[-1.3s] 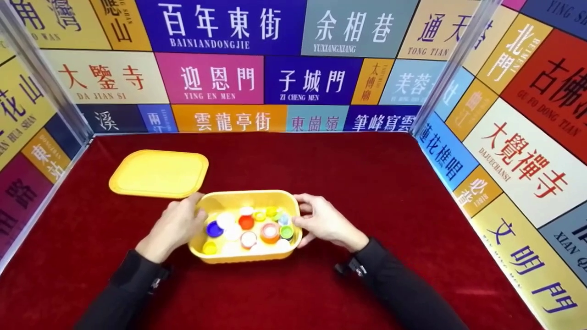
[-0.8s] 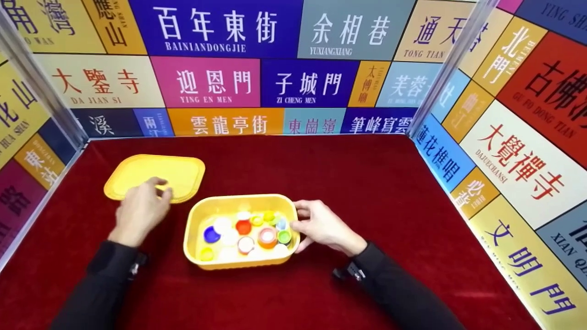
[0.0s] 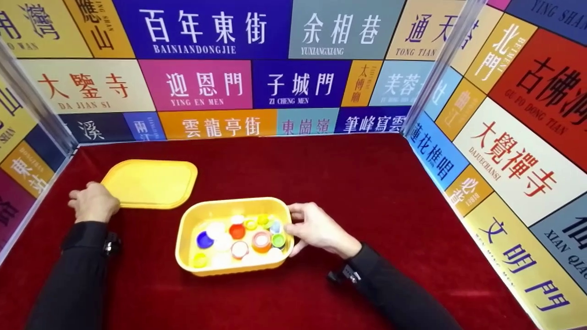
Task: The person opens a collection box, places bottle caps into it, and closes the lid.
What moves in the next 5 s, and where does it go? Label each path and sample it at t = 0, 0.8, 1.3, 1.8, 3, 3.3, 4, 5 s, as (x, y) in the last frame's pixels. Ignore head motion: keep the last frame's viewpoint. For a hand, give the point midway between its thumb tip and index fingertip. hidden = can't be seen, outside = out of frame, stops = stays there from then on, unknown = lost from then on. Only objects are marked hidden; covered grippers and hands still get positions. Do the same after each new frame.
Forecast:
yellow plastic lid: (150, 183) (164, 188) (173, 160) (219, 161) (257, 171) (255, 184) (256, 171) (237, 221)
left hand: (109, 195) (125, 191) (136, 159) (179, 159) (205, 162) (207, 171) (207, 167) (191, 211)
right hand: (286, 217) (287, 219) (286, 217) (288, 210) (312, 178) (307, 188) (321, 161) (290, 207)

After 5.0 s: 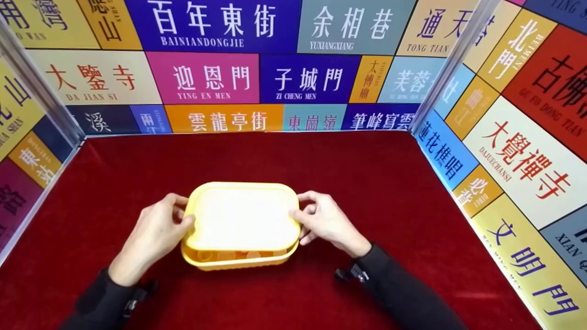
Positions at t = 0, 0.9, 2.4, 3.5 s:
yellow plastic lid: (243, 216) (242, 227) (288, 201) (288, 200)
yellow plastic box: (241, 241) (241, 242) (288, 214) (288, 215)
left hand: (197, 206) (198, 215) (250, 187) (290, 186)
right hand: (295, 204) (293, 213) (336, 186) (304, 182)

